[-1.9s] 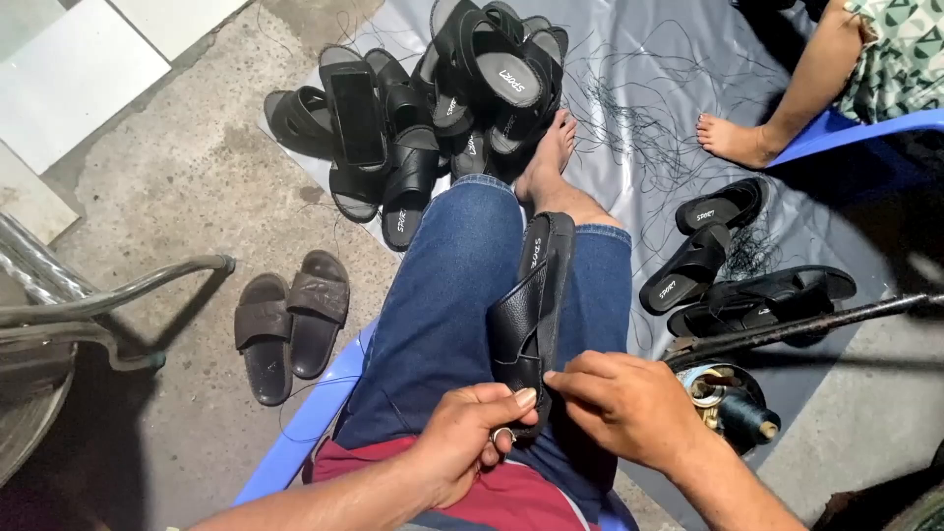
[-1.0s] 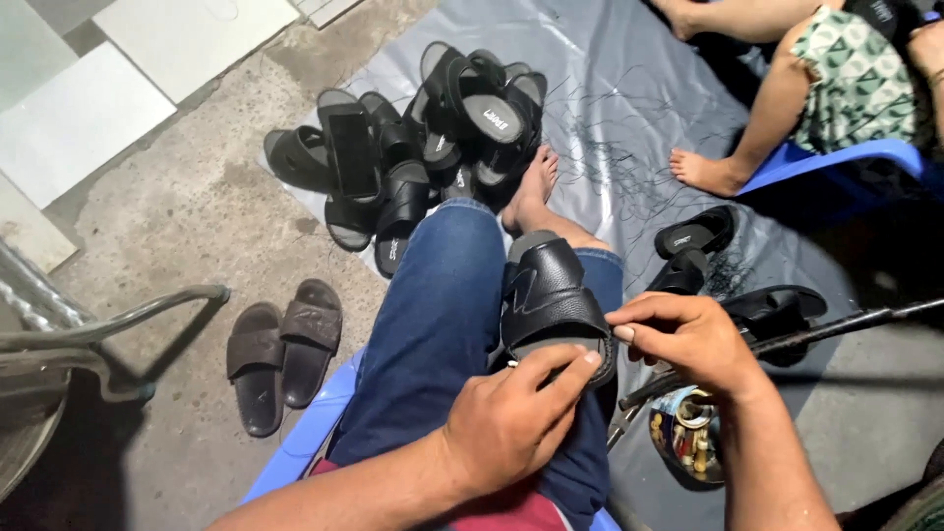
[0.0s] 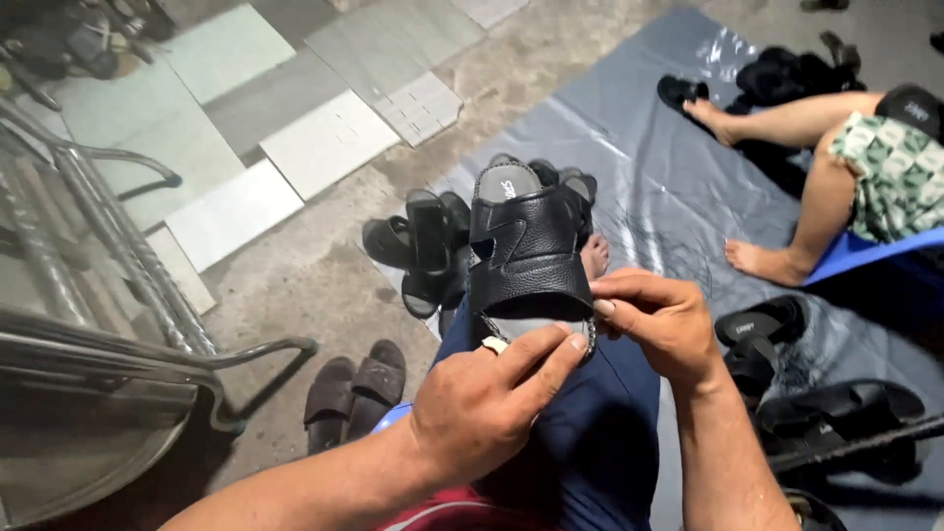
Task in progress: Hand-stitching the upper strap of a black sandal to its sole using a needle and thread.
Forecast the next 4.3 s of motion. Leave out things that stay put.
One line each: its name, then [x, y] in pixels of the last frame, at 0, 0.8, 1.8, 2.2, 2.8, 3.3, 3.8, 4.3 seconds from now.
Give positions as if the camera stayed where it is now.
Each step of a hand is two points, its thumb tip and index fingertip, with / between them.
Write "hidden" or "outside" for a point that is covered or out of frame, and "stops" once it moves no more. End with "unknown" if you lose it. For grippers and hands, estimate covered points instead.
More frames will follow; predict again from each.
black cross-strap sandal: [529, 260] [594, 373] [561, 375] [564, 370] [560, 373] [559, 370] stops
left hand: [528, 369]/[579, 342] [584, 476]/[627, 443] [542, 479]/[555, 436] [567, 430]/[541, 446] [552, 425]/[531, 444] [555, 428]/[538, 444] [558, 429]/[543, 444] [551, 422]/[542, 435]
right hand: [600, 310]/[593, 290] [661, 436]/[646, 421] [601, 451]/[581, 420] [599, 454]/[581, 422] [619, 456]/[589, 426] [609, 446]/[577, 419] [595, 446]/[578, 420] [599, 434]/[570, 411]

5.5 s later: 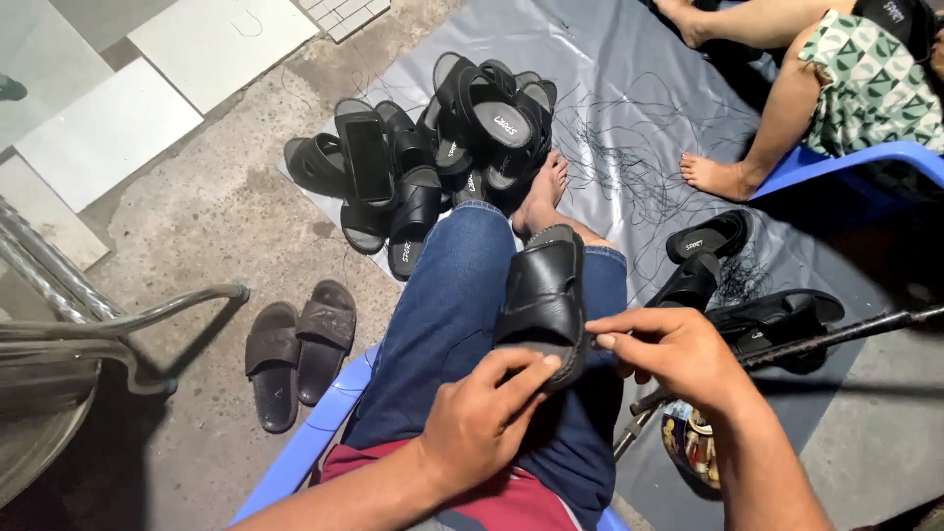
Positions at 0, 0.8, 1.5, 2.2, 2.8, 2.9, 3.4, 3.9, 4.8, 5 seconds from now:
black cross-strap sandal: [543, 305] [535, 262] [829, 351] [385, 251] [826, 296] [853, 301] [839, 297] [636, 303] [529, 329] [527, 323]
left hand: [539, 393]/[552, 359] [526, 377]/[585, 355] outside unknown
right hand: [603, 339]/[586, 329] [602, 310]/[593, 298] [856, 456]/[848, 427] [649, 338]/[622, 291] [891, 420]/[876, 354] [904, 416]/[902, 355] [876, 411]/[844, 369] [741, 394]/[726, 353] [561, 391]/[543, 375] [559, 386]/[538, 371]

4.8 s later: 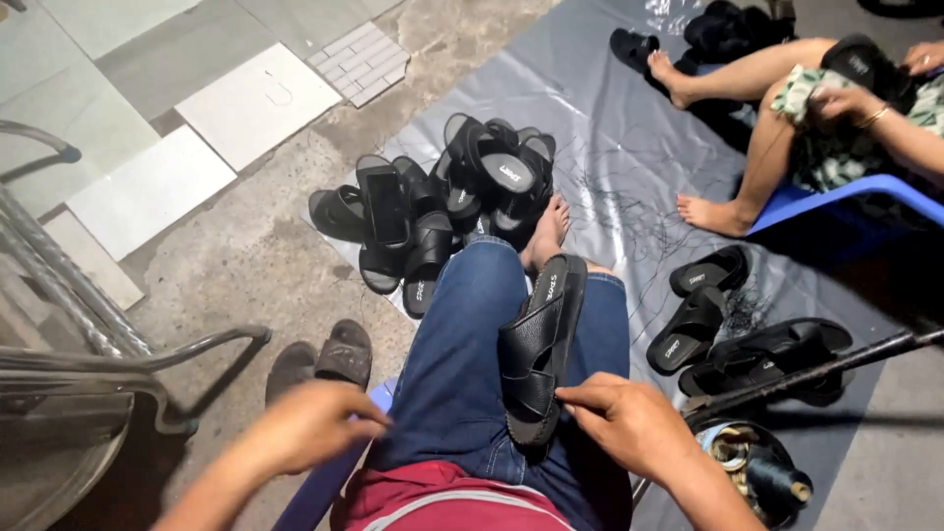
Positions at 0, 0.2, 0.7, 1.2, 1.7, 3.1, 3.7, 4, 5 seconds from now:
black cross-strap sandal: [540, 351] [538, 346] [540, 345] [539, 345] [541, 344] [550, 330] [543, 341] [544, 341] [537, 346]
stitching awl with wooden handle: hidden hidden hidden hidden hidden [602, 409] [753, 401] [711, 403] [601, 408]
black stitching thread: hidden hidden hidden [508, 422] [534, 424] [563, 398] hidden hidden [543, 407]
left hand: [385, 434]/[388, 429] [448, 429]/[455, 382] [472, 466]/[476, 467] [510, 424]/[493, 408] [533, 418]/[510, 399] [553, 398]/[555, 396] [530, 424]/[539, 416] [523, 425]/[516, 402] [516, 424]/[536, 421]
right hand: [573, 409]/[555, 395] [571, 405]/[550, 392] [570, 402]/[559, 394] [571, 398]/[561, 392] [562, 401]/[561, 399] [574, 403]/[573, 416] [783, 373]/[771, 380] [677, 413]/[680, 376] [570, 403]/[564, 404]

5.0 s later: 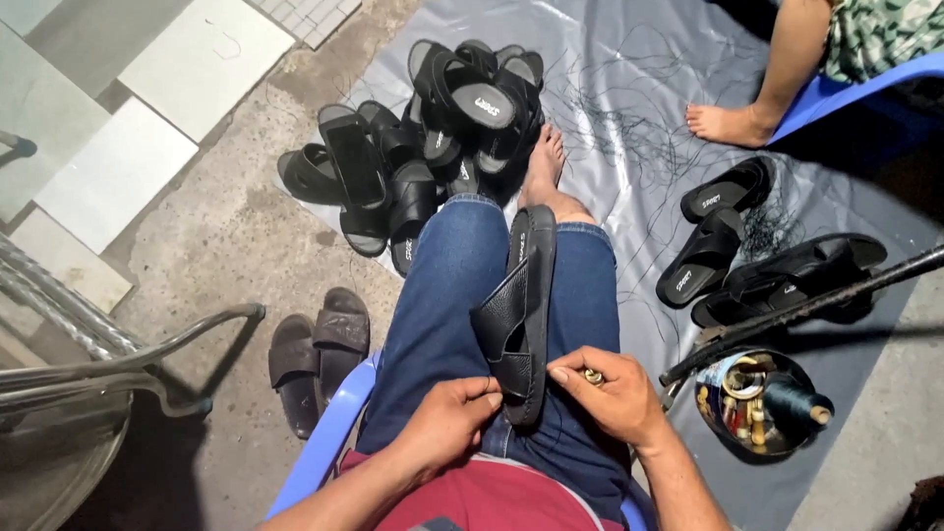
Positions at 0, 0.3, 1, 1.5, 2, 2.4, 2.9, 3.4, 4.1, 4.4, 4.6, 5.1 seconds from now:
stitching awl with wooden handle: [590, 376] [586, 374] [590, 374] [593, 376] [593, 386] [615, 405] [543, 371] hidden hidden hidden hidden hidden
black stitching thread: [525, 381] hidden hidden hidden hidden hidden [342, 405] hidden hidden hidden hidden [525, 399]
left hand: [499, 399]/[521, 393] [489, 405]/[518, 391] [430, 397]/[426, 359] [446, 380]/[471, 400] [505, 400]/[528, 389] [358, 381]/[357, 391] [517, 398]/[507, 398] [527, 379]/[515, 396] [520, 392]/[514, 403] [459, 433]/[464, 435] [481, 430]/[488, 428] [516, 399]/[486, 382]
right hand: [556, 374]/[550, 373] [553, 372]/[548, 372] [558, 372]/[553, 373] [559, 371]/[553, 371] [556, 382]/[549, 379] [593, 411]/[576, 374] [581, 385]/[543, 368] [575, 388]/[541, 364] [541, 376]/[543, 360] [551, 368]/[554, 369] [546, 364]/[557, 370] [551, 370]/[548, 368]

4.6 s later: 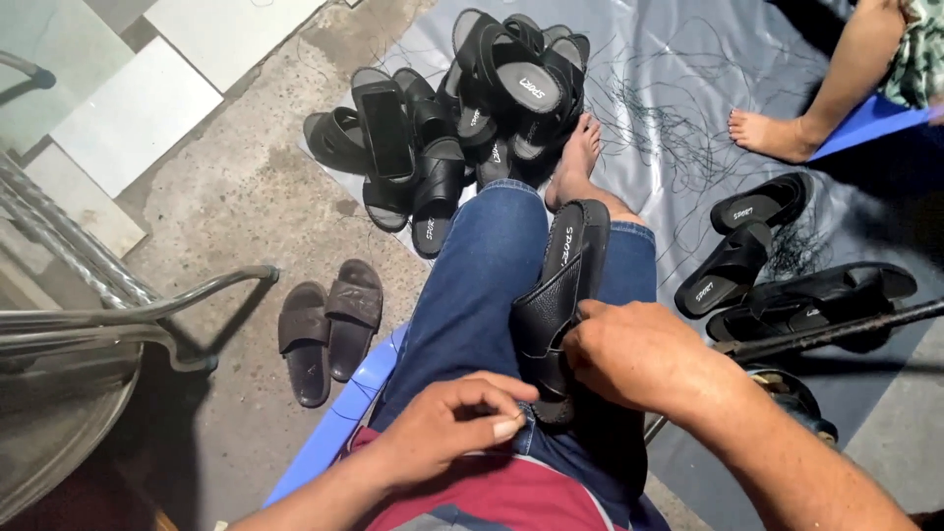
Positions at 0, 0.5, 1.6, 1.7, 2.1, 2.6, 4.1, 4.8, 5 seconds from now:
stitching awl with wooden handle: hidden hidden [635, 384] [643, 367] [643, 389] hidden [655, 474] [583, 363] [584, 363]
black stitching thread: hidden [546, 393] [578, 367] [581, 364] hidden hidden hidden hidden hidden
left hand: [515, 427]/[521, 425] [540, 394]/[510, 373] [573, 369]/[579, 364] [568, 371]/[574, 369] [565, 415]/[570, 408] [535, 402]/[531, 376] [371, 333]/[347, 327] [568, 374]/[544, 388] [564, 371]/[547, 385]
right hand: [580, 364]/[589, 371] [584, 370]/[580, 368] [605, 389]/[590, 344] [599, 371]/[591, 374] [617, 391]/[618, 397] [686, 386]/[682, 341] [612, 478]/[596, 444] [623, 378]/[587, 363] [629, 376]/[586, 361]

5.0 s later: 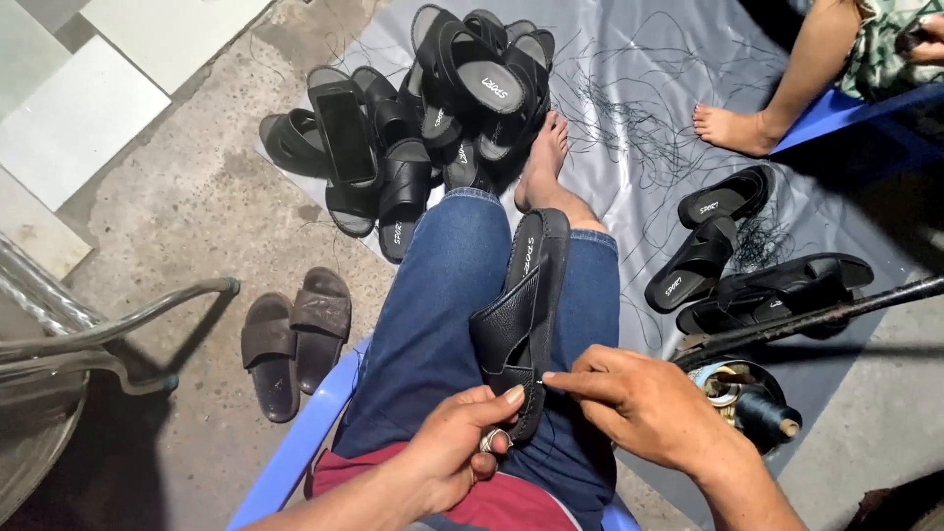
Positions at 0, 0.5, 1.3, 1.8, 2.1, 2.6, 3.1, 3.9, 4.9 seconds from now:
stitching awl with wooden handle: [543, 382] hidden hidden hidden hidden hidden hidden [574, 360] [561, 396]
black stitching thread: hidden hidden hidden hidden hidden hidden [511, 413] [558, 368] [591, 380]
left hand: [523, 391]/[507, 406] [517, 394]/[507, 407] [507, 393]/[505, 405] [513, 394]/[508, 409] [501, 401]/[499, 411] [467, 483]/[475, 482] [504, 411]/[481, 396] [487, 413]/[528, 365] [525, 431]/[527, 421]
right hand: [588, 394]/[544, 380] [567, 408]/[541, 378] [558, 393]/[532, 376] [544, 396]/[541, 381] [534, 389]/[550, 382] [555, 386]/[550, 379] [554, 377]/[554, 377] [633, 389]/[578, 357] [551, 406]/[562, 402]

